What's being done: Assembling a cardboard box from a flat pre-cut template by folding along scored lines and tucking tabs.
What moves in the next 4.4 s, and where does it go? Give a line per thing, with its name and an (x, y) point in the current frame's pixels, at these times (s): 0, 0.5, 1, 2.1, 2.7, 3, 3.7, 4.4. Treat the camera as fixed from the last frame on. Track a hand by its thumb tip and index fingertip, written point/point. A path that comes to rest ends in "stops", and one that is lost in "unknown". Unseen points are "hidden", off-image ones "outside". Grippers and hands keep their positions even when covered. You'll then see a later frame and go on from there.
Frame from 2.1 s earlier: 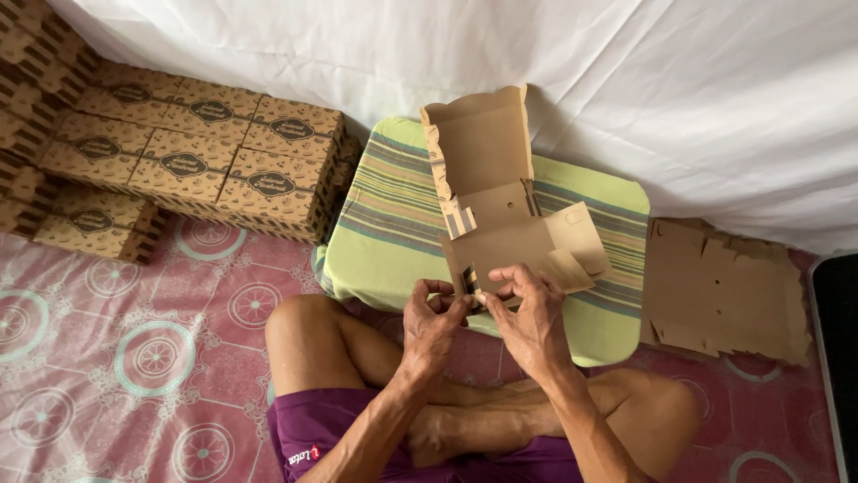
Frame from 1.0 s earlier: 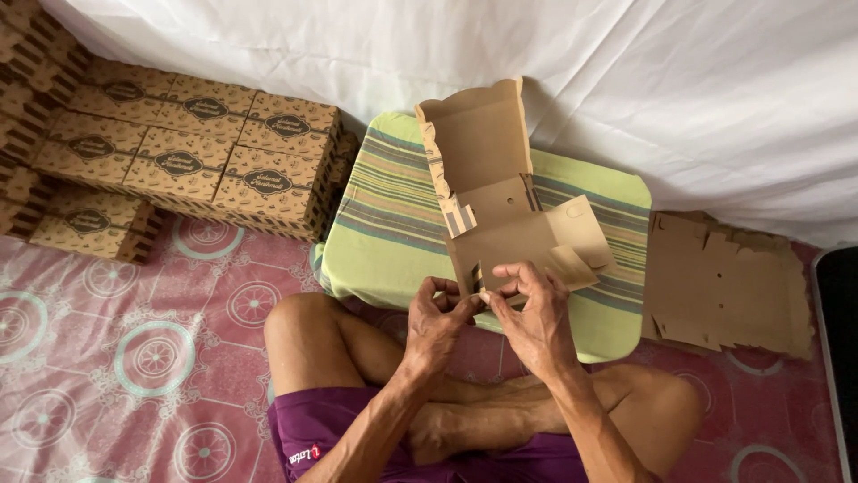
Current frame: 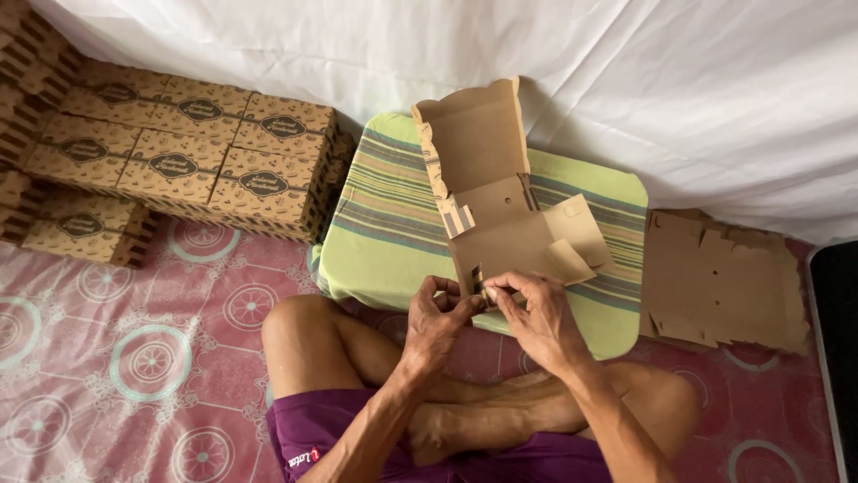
left hand: (477, 299)/(464, 294) (478, 299)/(459, 290) (477, 300)/(463, 294) (476, 296)/(465, 305) (483, 297)/(476, 311) (483, 298)/(479, 315) (480, 299)/(478, 316) (481, 299)/(477, 307)
right hand: (493, 292)/(484, 293) (491, 294)/(485, 302) (487, 304)/(489, 310) (493, 296)/(486, 302) (492, 294)/(488, 299) (487, 292)/(491, 299) (487, 289)/(488, 297) (500, 303)/(493, 308)

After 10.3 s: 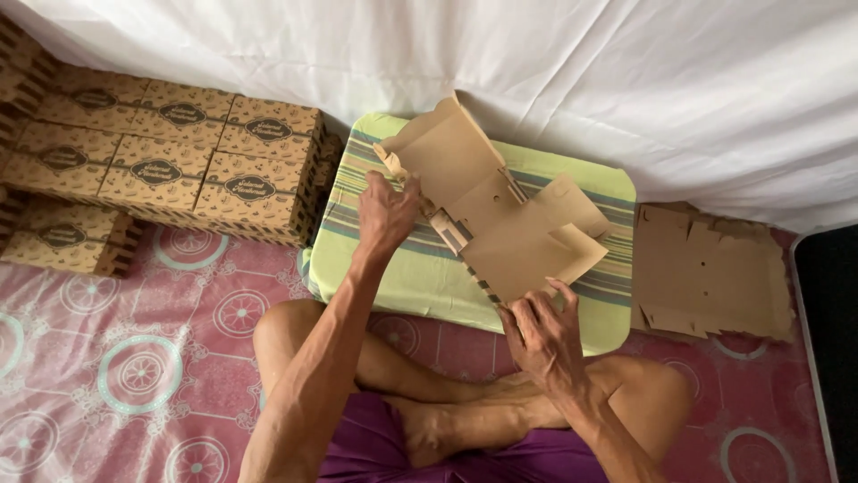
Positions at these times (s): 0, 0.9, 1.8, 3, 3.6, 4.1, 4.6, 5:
brown cardboard box with scalloped lid: (491, 208) (496, 206) (496, 209) (504, 221) stops
left hand: (421, 179)/(394, 188) (421, 179)/(417, 181) (442, 223)/(442, 232) (461, 261)/(459, 274) (468, 269)/(469, 282) (470, 267)/(471, 282) stops
right hand: (501, 304)/(512, 314) (499, 307)/(509, 316) (492, 292)/(501, 277) (485, 262)/(479, 261) (482, 261)/(480, 257) (485, 264)/(482, 263) (491, 265)/(487, 268) (487, 258)/(483, 266)

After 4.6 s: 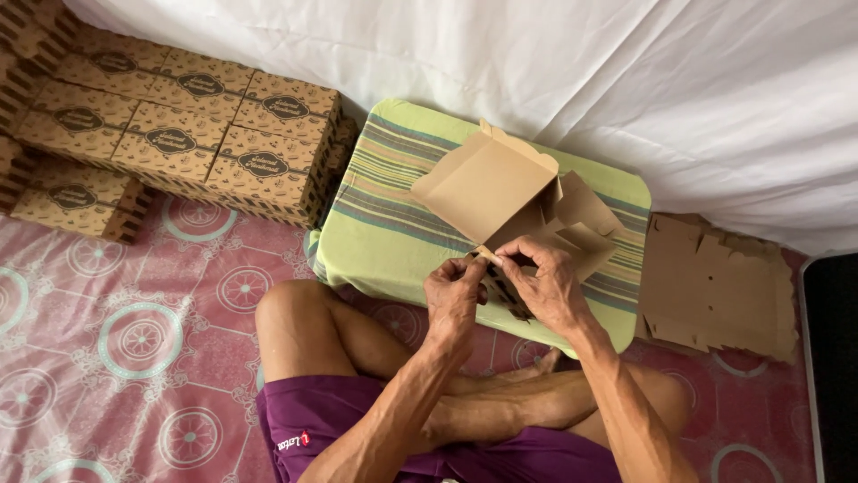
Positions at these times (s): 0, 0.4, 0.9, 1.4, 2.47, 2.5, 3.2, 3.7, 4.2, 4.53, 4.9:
left hand: (482, 260)/(480, 272) (484, 260)/(482, 272) (485, 260)/(486, 274) (471, 269)/(477, 280) (478, 255)/(490, 261) (479, 255)/(491, 261) (471, 264)/(486, 271) (470, 267)/(486, 268) stops
right hand: (501, 258)/(497, 261) (499, 251)/(494, 258) (490, 252)/(492, 255) (493, 253)/(490, 256) (512, 302)/(518, 295) (511, 302)/(519, 296) (516, 304)/(528, 309) (518, 308)/(516, 295) (520, 310)/(519, 303) stops

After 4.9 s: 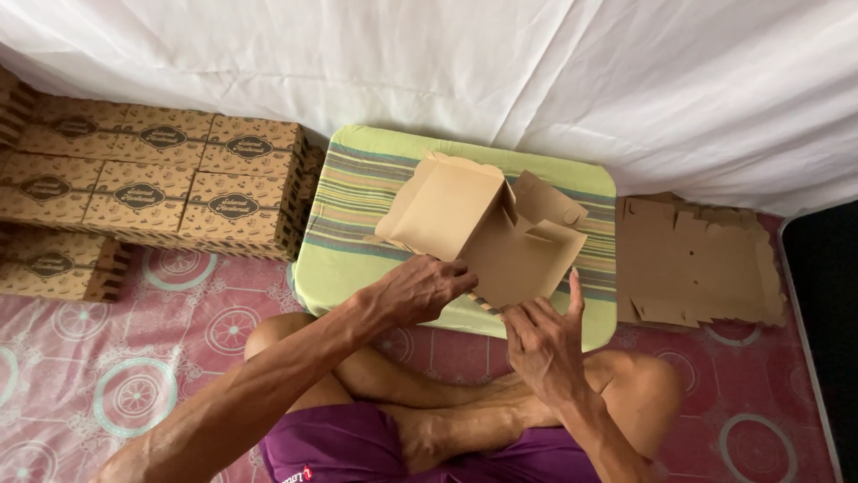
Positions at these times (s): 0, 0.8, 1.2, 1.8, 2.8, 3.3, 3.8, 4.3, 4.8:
brown cardboard box with scalloped lid: (483, 231) (438, 219) stops
left hand: (448, 286)/(461, 285) (358, 225)/(386, 217) (419, 248)/(423, 262) (487, 270)/(470, 287) (476, 271)/(465, 283) (476, 270)/(466, 284) (477, 270)/(466, 285) (467, 273)/(463, 274) (476, 283)/(461, 287)
right hand: (504, 314)/(500, 311) (390, 336)/(402, 296) (522, 311)/(534, 286) (504, 282)/(513, 263) (492, 283)/(497, 272) (490, 282)/(494, 271) (488, 281)/(492, 271) (485, 283)/(493, 288) (482, 285)/(485, 292)

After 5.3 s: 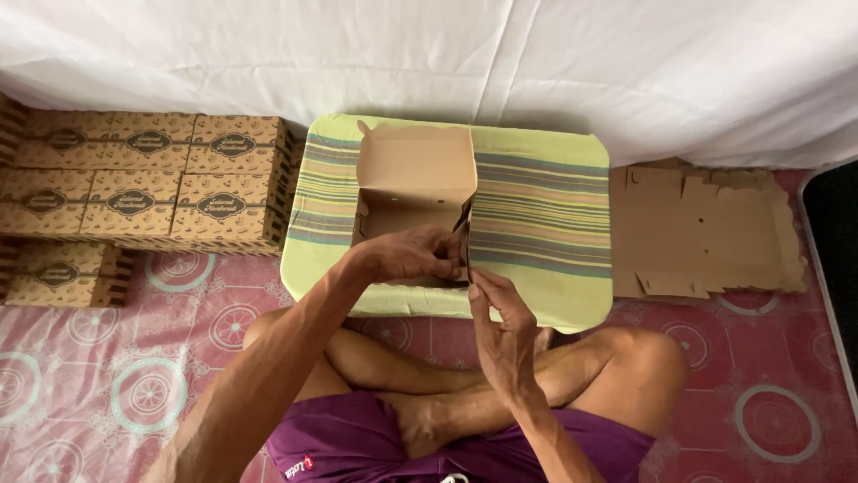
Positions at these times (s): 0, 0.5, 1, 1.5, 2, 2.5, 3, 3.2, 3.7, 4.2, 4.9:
left hand: (461, 275)/(452, 275) (467, 270)/(454, 278) (436, 243)/(428, 255) (452, 201)/(441, 215) (470, 196)/(454, 204) (465, 211)/(454, 218) (457, 213)/(453, 223) (458, 214)/(454, 224) stops
right hand: (475, 285)/(466, 269) (466, 270)/(486, 293) (466, 268)/(489, 288) (469, 262)/(480, 283) (465, 264)/(478, 280) (473, 225)/(478, 234) (484, 225)/(485, 229) (481, 224)/(484, 230) (474, 221)/(476, 226) stops

